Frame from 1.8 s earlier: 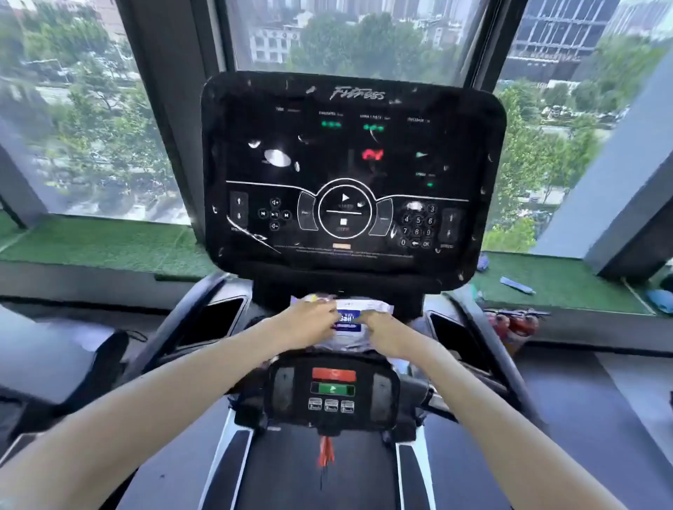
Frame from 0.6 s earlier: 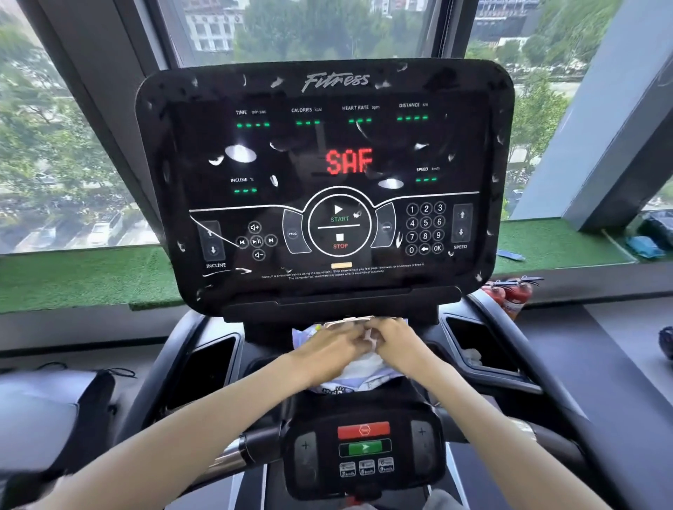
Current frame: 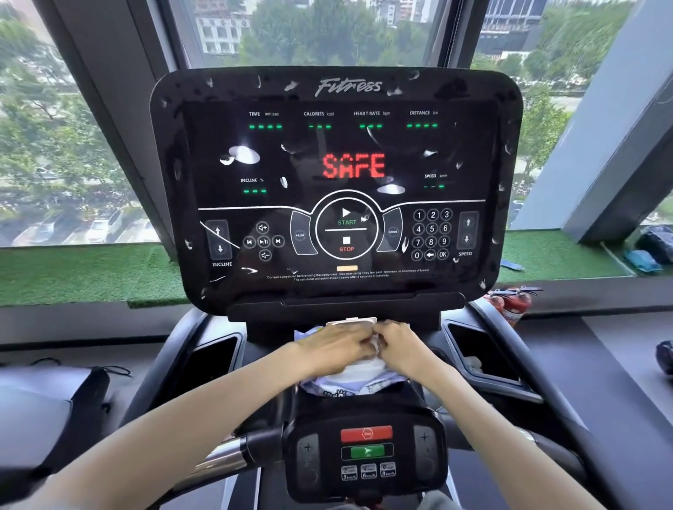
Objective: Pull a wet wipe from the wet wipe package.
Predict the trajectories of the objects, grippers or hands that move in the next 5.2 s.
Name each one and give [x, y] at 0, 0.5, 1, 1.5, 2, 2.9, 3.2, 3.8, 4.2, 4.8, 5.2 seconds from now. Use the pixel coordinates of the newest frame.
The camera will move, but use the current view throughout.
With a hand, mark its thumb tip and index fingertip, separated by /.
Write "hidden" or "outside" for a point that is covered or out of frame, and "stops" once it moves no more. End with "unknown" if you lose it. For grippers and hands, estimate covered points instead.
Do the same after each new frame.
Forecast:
white wet wipe: hidden hidden [351, 341] [358, 338] [356, 342] [372, 325] [389, 330] [437, 384] [430, 377] [401, 340] [357, 324]
left hand: [375, 353]/[373, 350] [343, 343]/[356, 333] [334, 342]/[337, 338] [352, 342]/[353, 325] [330, 343]/[346, 336] [359, 356]/[338, 345] [359, 351]/[339, 345] [347, 337]/[370, 330] [355, 362]/[356, 361] [395, 345]/[400, 336] [351, 298]/[337, 295]
right hand: [383, 338]/[377, 340] [378, 342]/[363, 336] [362, 342]/[356, 346] [366, 343]/[356, 346] [369, 340]/[366, 340] [391, 291]/[384, 295] [408, 275]/[402, 279] [386, 354]/[396, 365] [386, 336]/[385, 349] [371, 293]/[360, 299] [370, 310]/[361, 280]

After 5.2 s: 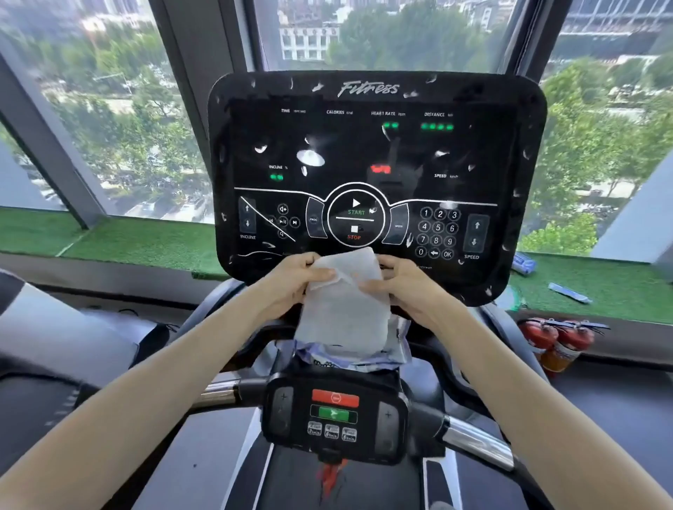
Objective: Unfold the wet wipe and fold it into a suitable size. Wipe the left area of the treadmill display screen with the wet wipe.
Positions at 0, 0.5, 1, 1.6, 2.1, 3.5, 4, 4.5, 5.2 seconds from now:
white wet wipe: [345, 302] [299, 275] [281, 286] [313, 241] [350, 270] [352, 257] [343, 249] [237, 197] [228, 105]
left hand: [340, 276]/[330, 272] [280, 241]/[289, 223] [257, 252]/[261, 236] [284, 214]/[284, 215] [344, 260]/[349, 251] [341, 243]/[350, 222] [360, 266]/[356, 238] [238, 200]/[248, 188] [220, 109]/[228, 106]
right hand: [358, 291]/[359, 266] [327, 240]/[299, 258] [304, 270]/[304, 269] [354, 229]/[355, 221] [355, 229]/[348, 233] [358, 244]/[362, 251] [351, 214]/[343, 225] [258, 170]/[248, 173] [264, 184]/[253, 142]

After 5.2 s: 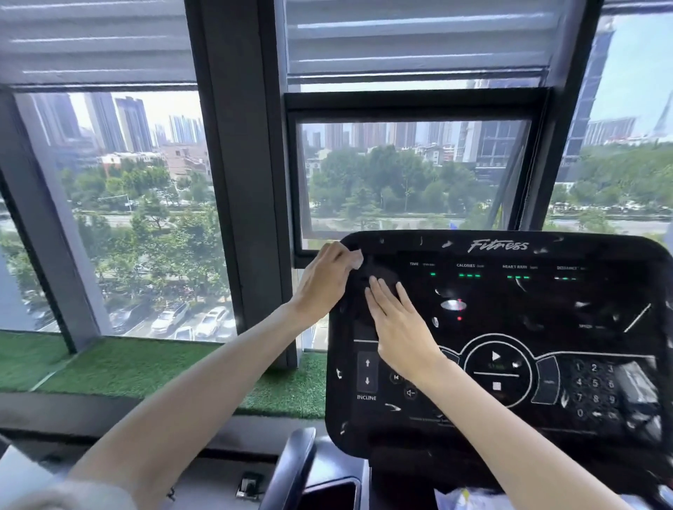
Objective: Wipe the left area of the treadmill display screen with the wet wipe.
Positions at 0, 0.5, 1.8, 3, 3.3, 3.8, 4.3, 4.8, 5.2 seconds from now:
white wet wipe: [354, 259] [366, 274] [359, 345] [352, 313] [347, 305] [341, 321] [360, 382] [354, 374] [352, 401]
left hand: [347, 262]/[353, 259] [361, 270]/[370, 269] [348, 341]/[357, 342] [344, 315]/[353, 313] [340, 311]/[350, 307] [334, 328]/[343, 323] [344, 383]/[360, 381] [341, 375]/[354, 373] [337, 396]/[350, 400]
right hand: [391, 336]/[377, 292] [393, 340]/[378, 295] [398, 336]/[378, 294] [402, 343]/[376, 297] [401, 386]/[377, 336] [400, 385]/[383, 339] [401, 388]/[382, 338] [401, 383]/[381, 338] [404, 388]/[381, 338]

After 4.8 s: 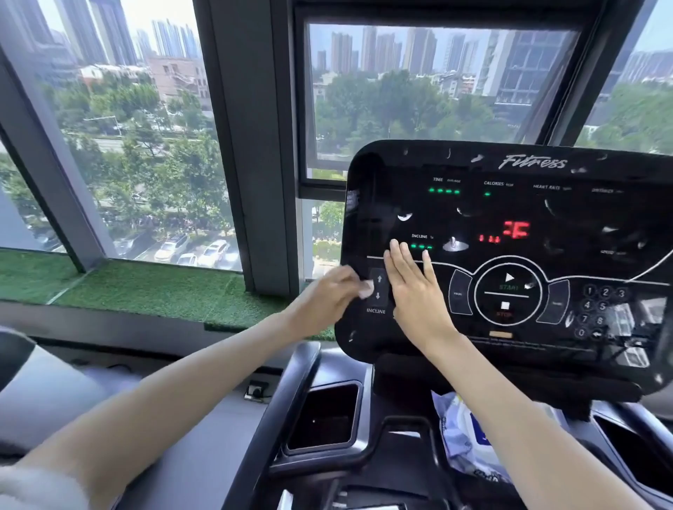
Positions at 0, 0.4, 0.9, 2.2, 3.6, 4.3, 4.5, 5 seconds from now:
white wet wipe: [366, 288] [363, 312] [354, 288] [356, 335] hidden [405, 139] [407, 143] [388, 139]
left hand: [353, 289]/[366, 288] [348, 308]/[360, 312] [344, 295]/[356, 293] [352, 343]/[360, 331] [359, 171]/[367, 160] [402, 141]/[405, 141] [408, 143]/[411, 143] [390, 141]/[393, 143]
right hand: [412, 299]/[395, 256] [415, 304]/[395, 256] [386, 369]/[383, 335] [417, 403]/[400, 353] [454, 242]/[438, 196] [449, 239]/[444, 192] stops

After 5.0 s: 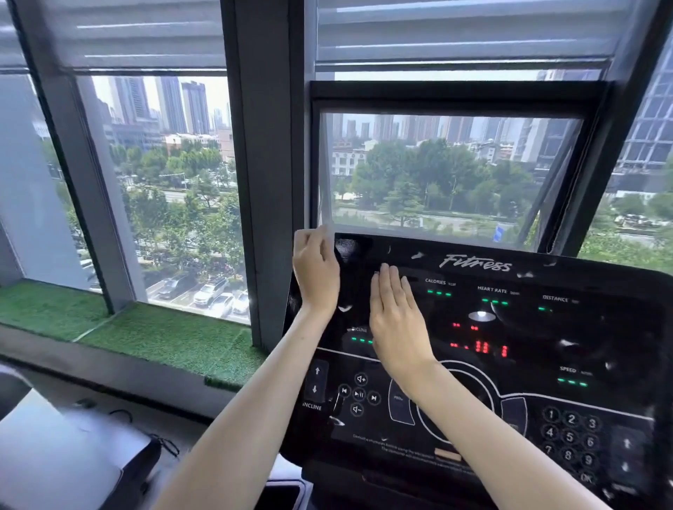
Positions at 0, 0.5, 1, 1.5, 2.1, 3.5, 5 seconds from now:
white wet wipe: [328, 232] [342, 239] [373, 244] [356, 232] [379, 231] [396, 228] [436, 240]
left hand: [328, 235]/[335, 236] [338, 239]/[344, 238] [367, 248]/[372, 242] [353, 240]/[361, 230] [380, 240]/[385, 228] [402, 230]/[405, 233] [435, 247]/[443, 240]
right hand: [391, 330]/[387, 282] [394, 334]/[388, 281] [415, 336]/[403, 281] [459, 352]/[449, 292] [458, 352]/[448, 290] [460, 353]/[448, 292] [535, 375]/[521, 304]

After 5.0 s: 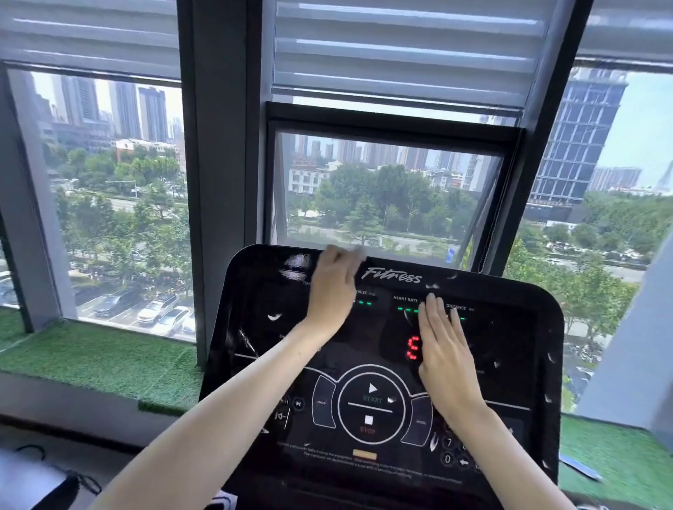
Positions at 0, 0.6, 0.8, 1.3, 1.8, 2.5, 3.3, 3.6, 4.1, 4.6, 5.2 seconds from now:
white wet wipe: [357, 253] [384, 266] [348, 237] [401, 270] [412, 288] [379, 250] [453, 278] [474, 282] [414, 259] [486, 282] [449, 262]
left hand: [356, 260]/[365, 254] [377, 269]/[385, 266] [347, 240]/[352, 245] [384, 276]/[402, 266] [398, 290]/[414, 287] [383, 252]/[386, 260] [449, 282]/[451, 277] [468, 290]/[476, 280] [415, 261]/[417, 267] [483, 284]/[486, 282] [450, 269]/[453, 262]
right hand: [440, 375]/[430, 312] [441, 373]/[430, 313] [441, 375]/[431, 313] [442, 371]/[432, 312] [441, 370]/[431, 312] [446, 372]/[430, 314] [493, 373]/[479, 316] [489, 379]/[478, 318] [485, 378]/[476, 317] [495, 369]/[477, 316] [538, 386]/[519, 330]

